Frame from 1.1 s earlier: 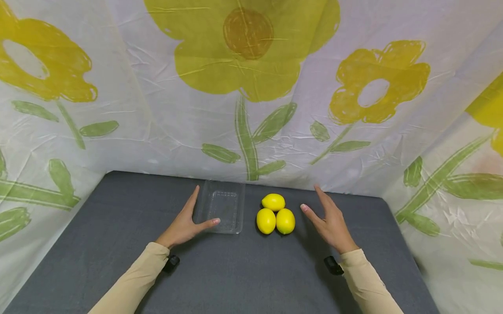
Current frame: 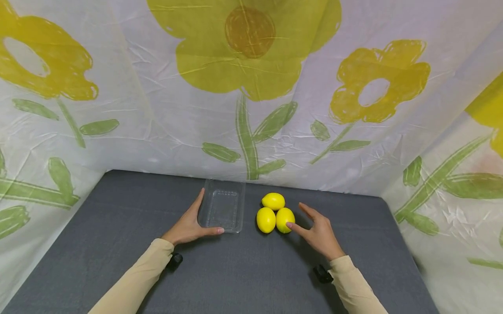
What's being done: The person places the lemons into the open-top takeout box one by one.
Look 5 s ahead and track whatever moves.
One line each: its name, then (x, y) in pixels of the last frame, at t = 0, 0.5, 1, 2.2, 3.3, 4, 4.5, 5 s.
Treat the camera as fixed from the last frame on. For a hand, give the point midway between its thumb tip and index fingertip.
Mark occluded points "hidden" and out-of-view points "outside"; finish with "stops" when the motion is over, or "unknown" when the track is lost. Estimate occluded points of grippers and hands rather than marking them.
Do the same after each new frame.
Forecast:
yellow lemon: (285, 220) (285, 220) (287, 220) (243, 198) (218, 206) (215, 213) stops
right hand: (289, 214) (281, 218) (282, 219) (239, 198) (212, 204) (209, 213) (209, 213) (213, 207)

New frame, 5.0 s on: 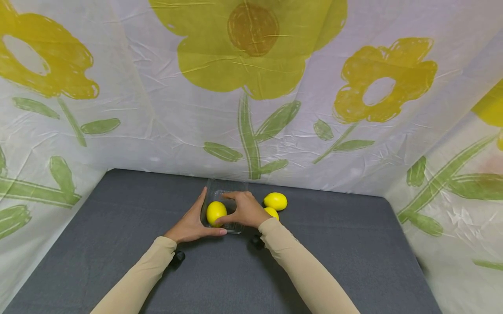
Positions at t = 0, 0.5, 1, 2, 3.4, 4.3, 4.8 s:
yellow lemon: (271, 215) (271, 215) (271, 215) (268, 221) (230, 193) (224, 193) (222, 195)
right hand: (214, 207) (240, 201) (261, 211) (263, 219) (226, 192) (220, 192) (218, 193)

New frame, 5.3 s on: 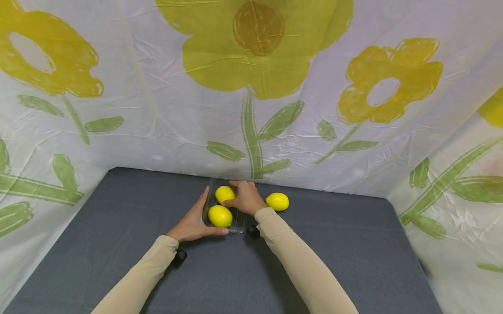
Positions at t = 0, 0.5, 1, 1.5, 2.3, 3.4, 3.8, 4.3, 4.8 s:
yellow lemon: (277, 201) (277, 201) (277, 201) (277, 201) (276, 201) (243, 199) (239, 201) (235, 201) (234, 202)
right hand: (222, 192) (234, 189) (261, 190) (276, 197) (274, 201) (239, 198) (234, 199) (231, 199) (229, 200)

